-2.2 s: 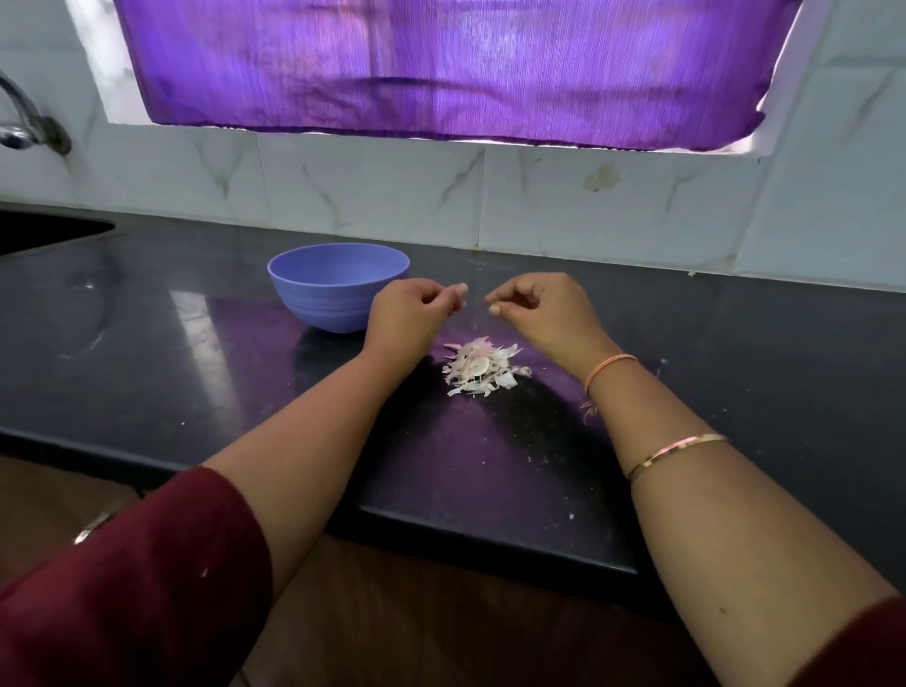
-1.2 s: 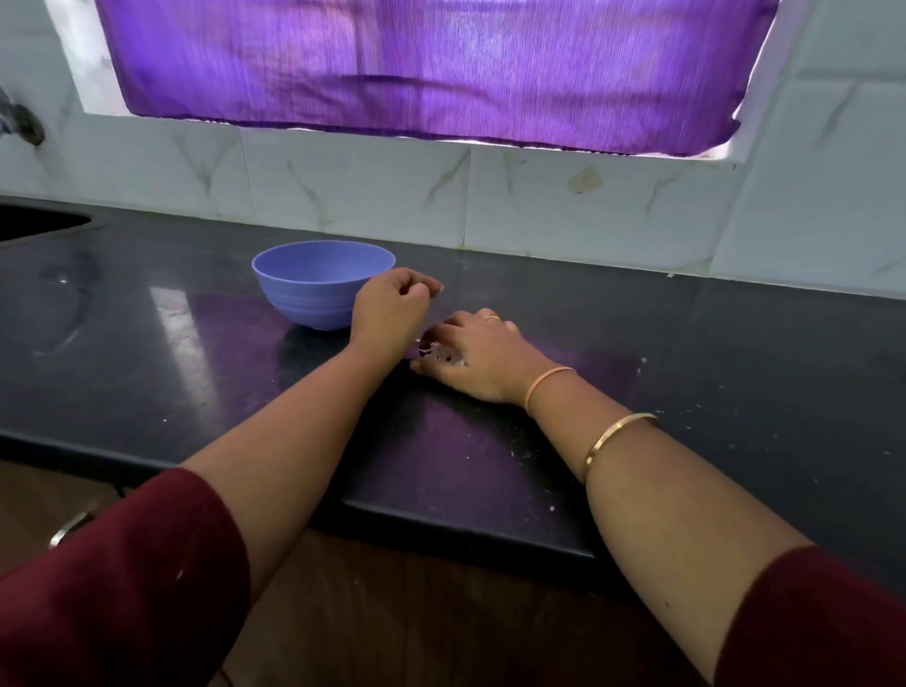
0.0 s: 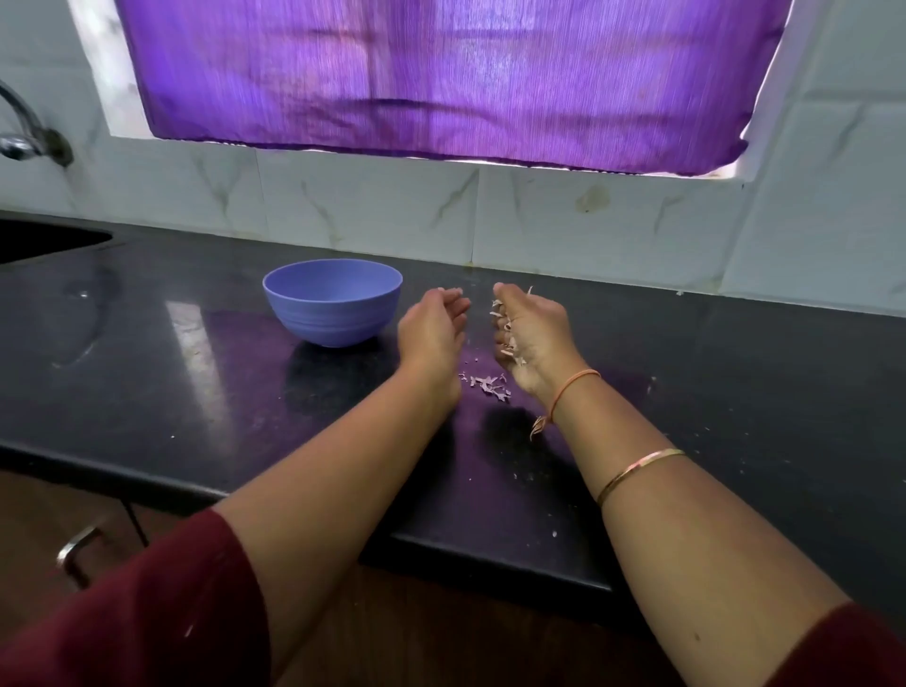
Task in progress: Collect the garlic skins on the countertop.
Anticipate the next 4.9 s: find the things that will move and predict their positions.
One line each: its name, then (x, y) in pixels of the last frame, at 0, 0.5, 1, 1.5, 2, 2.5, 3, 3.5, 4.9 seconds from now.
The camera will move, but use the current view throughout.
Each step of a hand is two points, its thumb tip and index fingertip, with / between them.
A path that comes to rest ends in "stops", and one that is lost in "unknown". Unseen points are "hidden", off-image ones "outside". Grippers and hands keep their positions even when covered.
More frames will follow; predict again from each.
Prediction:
pile of white garlic skins: (508, 333) (473, 335) (466, 340) (461, 336) (408, 367) (382, 411) (334, 544) (394, 675) (436, 654)
left hand: (447, 299)/(467, 293) (453, 314)/(480, 298) (460, 323)/(484, 302) (441, 326)/(468, 300) (400, 340)/(417, 316) (381, 375)/(402, 348) (355, 486)/(377, 476) (419, 632)/(453, 628) (468, 615)/(520, 632)
right hand: (493, 294)/(505, 307) (455, 290)/(467, 300) (461, 269)/(457, 284) (540, 266)/(511, 259) (474, 338)/(451, 344) (444, 357)/(427, 366) (449, 367)/(446, 389) (443, 370)/(436, 395) (464, 423)/(417, 467)

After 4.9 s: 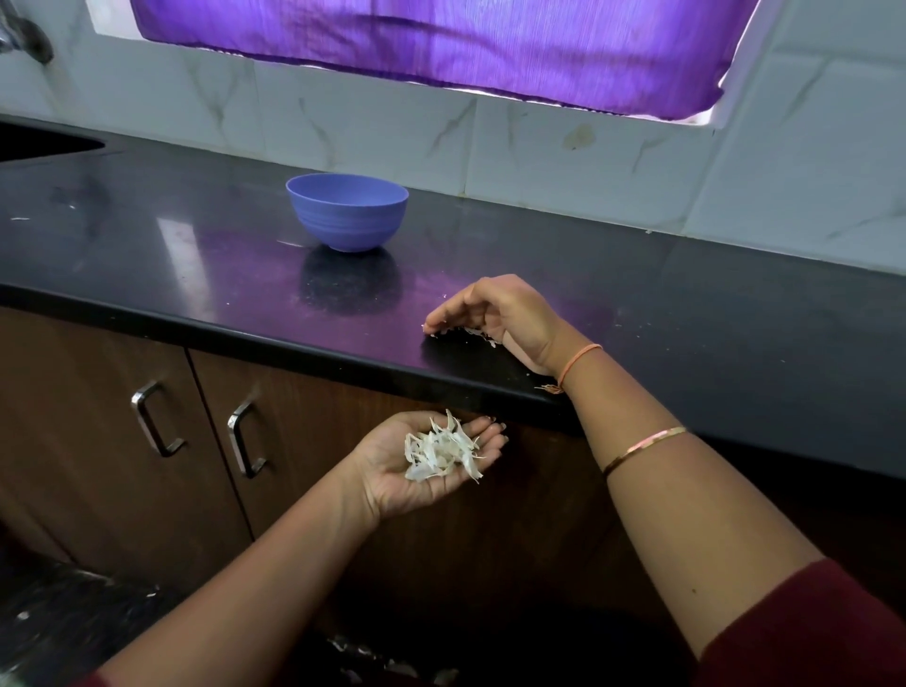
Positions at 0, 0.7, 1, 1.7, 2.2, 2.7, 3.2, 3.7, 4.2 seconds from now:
pile of white garlic skins: (442, 450) (439, 438) (437, 439) (430, 436) (431, 436) (429, 436) (414, 432) stops
left hand: (465, 428)/(501, 435) (467, 421)/(502, 432) (463, 424)/(497, 435) (453, 416)/(488, 429) (467, 442)/(494, 434) (464, 431)/(491, 431) (438, 413)/(474, 426) (460, 426)/(478, 429) (446, 417)/(475, 429)
right hand: (466, 300)/(430, 327) (473, 280)/(441, 292) (457, 297)/(421, 313) (422, 315)/(420, 352) (484, 263)/(455, 263) (439, 308)/(410, 324) (447, 327)/(422, 364) (404, 321)/(402, 357) (433, 300)/(407, 324)

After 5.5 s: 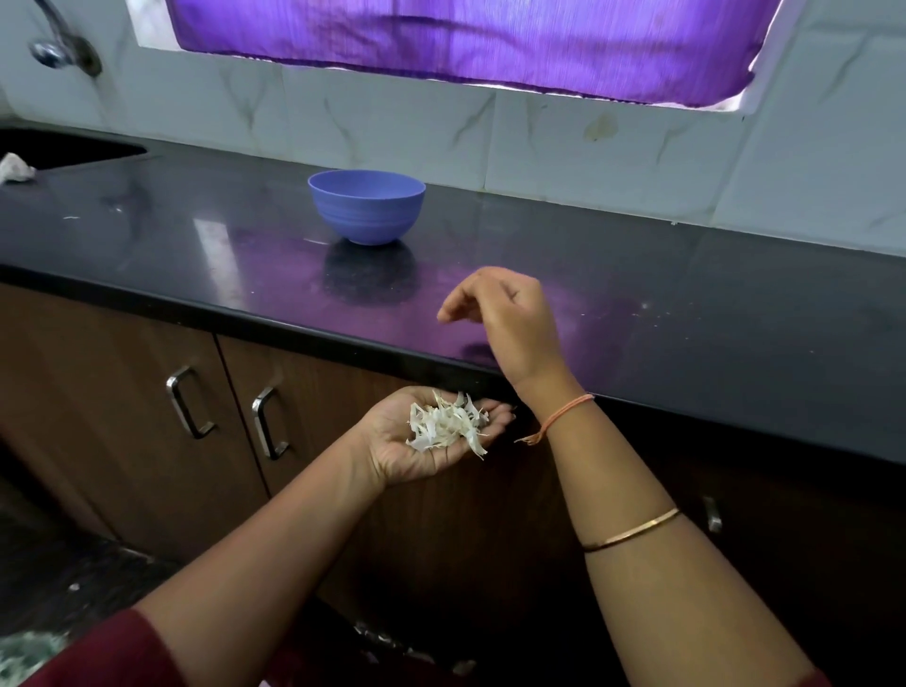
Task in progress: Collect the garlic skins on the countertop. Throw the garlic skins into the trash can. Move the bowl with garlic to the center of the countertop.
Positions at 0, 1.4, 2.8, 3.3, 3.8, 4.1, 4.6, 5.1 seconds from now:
pile of white garlic skins: (447, 424) (437, 485) outside outside hidden hidden hidden hidden
left hand: (470, 405)/(505, 416) (417, 434)/(451, 436) outside outside outside (9, 347)/outside (307, 224)/(305, 204) (316, 173)/(313, 150)
right hand: (470, 286)/(444, 312) (487, 446)/(450, 427) outside outside outside (36, 330)/(3, 343) (357, 206)/(341, 227) (436, 181)/(430, 178)

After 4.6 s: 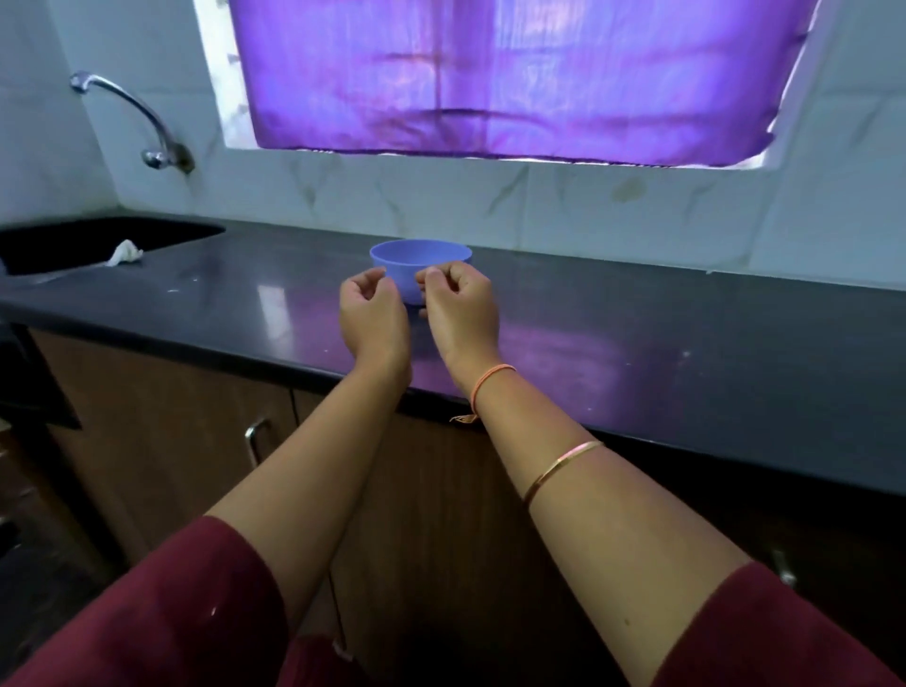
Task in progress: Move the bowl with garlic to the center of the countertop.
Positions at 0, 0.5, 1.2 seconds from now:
blue plastic bowl with garlic: (418, 268) (429, 268) (491, 310)
left hand: (387, 288)/(387, 272) (388, 244)/(386, 225) (446, 268)/(447, 264)
right hand: (431, 273)/(417, 290) (492, 246)/(487, 244) (526, 247)/(534, 262)

